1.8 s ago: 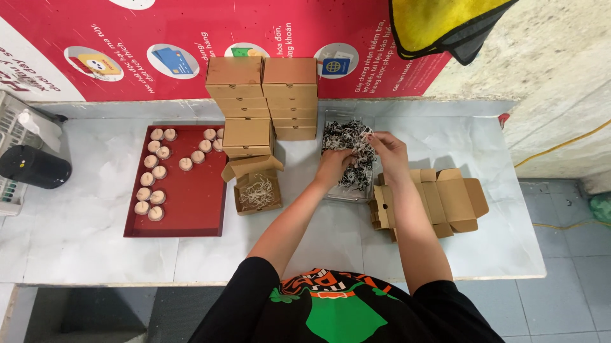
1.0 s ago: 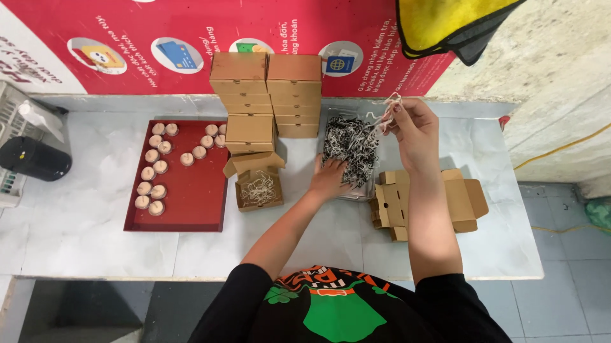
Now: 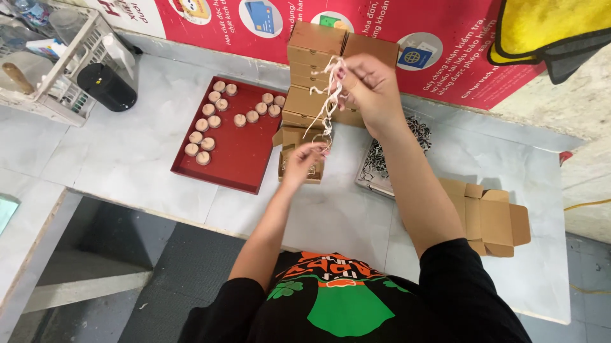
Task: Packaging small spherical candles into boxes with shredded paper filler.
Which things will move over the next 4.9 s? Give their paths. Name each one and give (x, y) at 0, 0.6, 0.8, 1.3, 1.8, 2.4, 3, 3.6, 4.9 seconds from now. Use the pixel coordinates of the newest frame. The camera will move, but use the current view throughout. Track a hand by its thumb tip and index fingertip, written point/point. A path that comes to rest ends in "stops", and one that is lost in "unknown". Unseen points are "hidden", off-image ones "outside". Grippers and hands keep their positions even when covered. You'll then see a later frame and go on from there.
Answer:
white shredded paper strands: (330, 98) (300, 156) (306, 168) stops
black and white shredded paper pile: (399, 146) (399, 146) (399, 146) (401, 139) (409, 132) (402, 136) stops
small clear plastic bag: hidden hidden hidden hidden hidden (386, 162) (387, 166) (387, 162) (368, 141)
left hand: (321, 152)/(326, 145) (286, 154)/(292, 143) (278, 162)/(287, 150) (295, 171)/(304, 168) (290, 179)/(302, 158) (290, 182)/(297, 160) (297, 179)/(299, 177) (296, 196)/(297, 174) (327, 155)/(324, 132)
right hand: (342, 71)/(336, 71) (310, 147)/(307, 144) (327, 152)/(318, 143) (376, 168)/(372, 173) (378, 174)/(385, 141) (388, 160)/(389, 156) (393, 164)/(394, 161) (396, 163)/(402, 162) (381, 142)/(379, 138)

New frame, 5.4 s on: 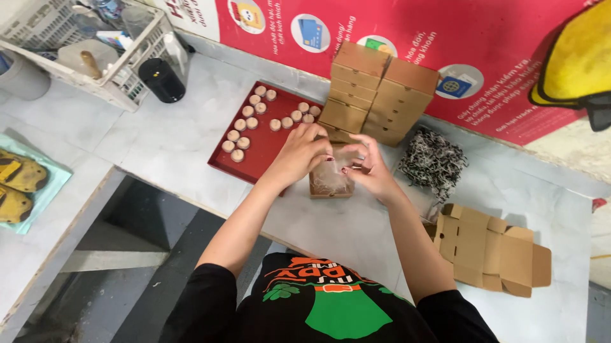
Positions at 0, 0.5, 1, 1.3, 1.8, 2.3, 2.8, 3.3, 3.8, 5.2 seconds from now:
small clear plastic bag: (329, 172) (291, 154) (237, 116) (230, 122) (242, 126) (306, 150) (325, 163) (335, 157) (342, 151) (324, 191)
small round pale pink candle: (238, 155) (238, 155) (238, 155) (233, 157) (281, 140) (307, 134) (328, 151) (336, 152) (340, 156) (328, 195)
left hand: (330, 158)/(325, 152) (285, 155)/(284, 147) (230, 111)/(225, 109) (218, 119)/(216, 117) (230, 130)/(229, 127) (302, 158)/(303, 153) (318, 155)/(322, 151) (329, 156)/(332, 149) (332, 148)/(335, 143) (307, 193)/(306, 178)
right hand: (347, 169)/(352, 143) (300, 161)/(307, 152) (267, 158)/(261, 150) (230, 166)/(235, 147) (277, 149)/(286, 135) (317, 141)/(314, 119) (335, 153)/(322, 141) (349, 151)/(344, 145) (363, 158)/(361, 144) (356, 191)/(355, 181)

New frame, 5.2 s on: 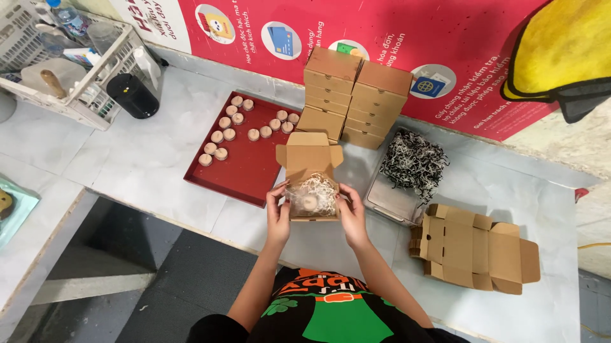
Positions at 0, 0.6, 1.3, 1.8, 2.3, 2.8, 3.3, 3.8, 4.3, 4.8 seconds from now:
small brown cardboard box: (312, 191) (342, 179) (345, 181) (346, 183) (344, 181) (329, 161) (319, 116) stops
white shredded paper strands: (321, 192) (354, 183) (357, 183) hidden hidden hidden hidden hidden hidden hidden
small clear plastic bag: (305, 198) (336, 184) (340, 184) (343, 189) hidden hidden hidden hidden hidden hidden
small round pale pink candle: (309, 202) (339, 188) (342, 187) (343, 187) hidden hidden hidden hidden hidden hidden
foldable brown cardboard box: (476, 250) (476, 250) (476, 250) (476, 250) (476, 250) (476, 250) (476, 250) (476, 250) (479, 250) (505, 246)
left hand: (288, 202)/(286, 187) (332, 212)/(316, 159) (335, 206)/(313, 159) (334, 200)/(318, 161) (333, 199)/(318, 158) (315, 167)/(305, 145) (303, 116)/(298, 103) (314, 142)/(300, 125) (405, 227)/(412, 214) (427, 221)/(437, 220)
right hand: (338, 196)/(336, 186) (379, 174)/(366, 167) (391, 183)/(376, 171) (395, 180)/(381, 165) (365, 203)/(367, 174) (336, 185)/(348, 160) (331, 134)/(337, 115) (388, 173)/(399, 156) (432, 234)/(436, 232) (489, 240)/(491, 236)

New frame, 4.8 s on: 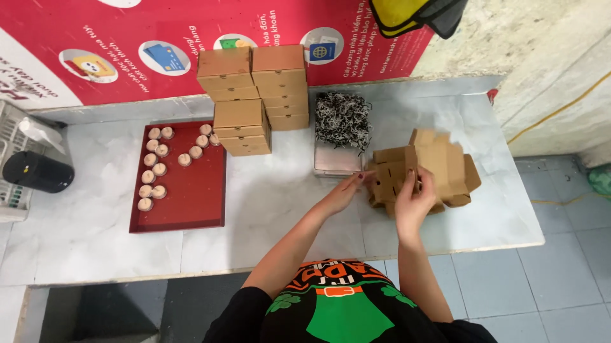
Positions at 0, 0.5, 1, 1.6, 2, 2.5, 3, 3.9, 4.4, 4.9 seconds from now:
foldable brown cardboard box: (434, 170) (280, 144) (248, 189) (259, 194) (260, 195) (258, 198) (260, 197) (260, 199) (261, 196) (263, 195)
left hand: (362, 177)/(373, 172) (266, 193)/(282, 184) (244, 224)/(210, 208) (249, 224)/(223, 198) (250, 226)/(232, 197) (251, 223)/(230, 193) (257, 222)/(235, 193) (259, 219)/(238, 188) (254, 247)/(239, 187) (261, 235)/(245, 191)
right hand: (413, 172)/(413, 168) (292, 207)/(289, 204) (274, 224)/(262, 208) (263, 211)/(247, 189) (253, 198)/(233, 182) (250, 198)/(224, 181) (256, 193)/(230, 177) (287, 219)/(267, 176) (281, 213)/(275, 174) (281, 209)/(279, 172)

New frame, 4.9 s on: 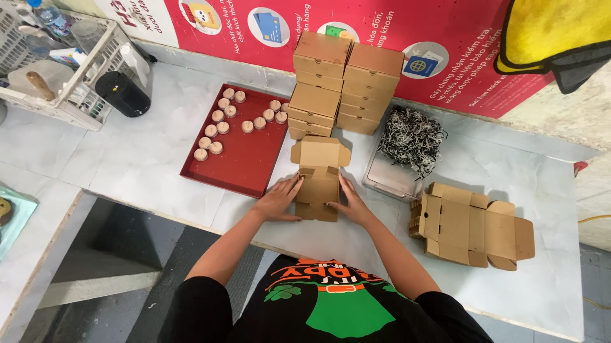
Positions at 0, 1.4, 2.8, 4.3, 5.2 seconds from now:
black and white shredded paper pile: (412, 140) (412, 140) (412, 140) (401, 158) (403, 162)
foldable brown cardboard box: (318, 187) (316, 182) (297, 164) stops
clear plastic tray: (399, 158) (399, 158) (378, 168) (399, 170) (397, 162)
left hand: (300, 222)/(301, 176) (303, 208)/(299, 177) (321, 190)/(324, 171) (386, 184)/(391, 164) (388, 189)/(383, 184)
right hand: (328, 206)/(339, 171) (334, 180)/(344, 172) (336, 186)/(336, 174) (389, 189)/(388, 186) (395, 194)/(398, 187)

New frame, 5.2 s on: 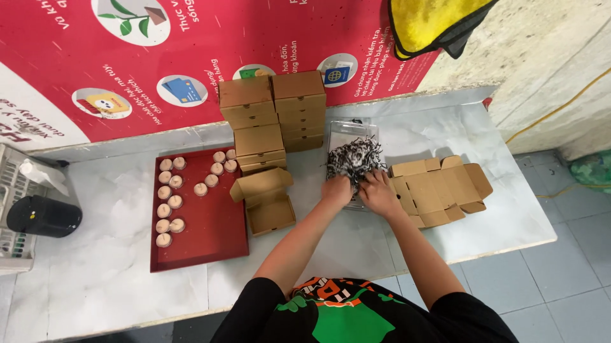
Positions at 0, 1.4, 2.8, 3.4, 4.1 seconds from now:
small clump of dark shredded paper: hidden (364, 151) (286, 182) (267, 209) (264, 209)
left hand: (352, 188)/(347, 186) (356, 170)/(340, 144) (284, 197)/(272, 170) (250, 220)/(247, 209) (281, 219)/(276, 219)
right hand: (360, 190)/(360, 183) (364, 154)/(364, 152) (290, 168)/(288, 167) (279, 211)/(269, 203) (315, 174)/(311, 167)

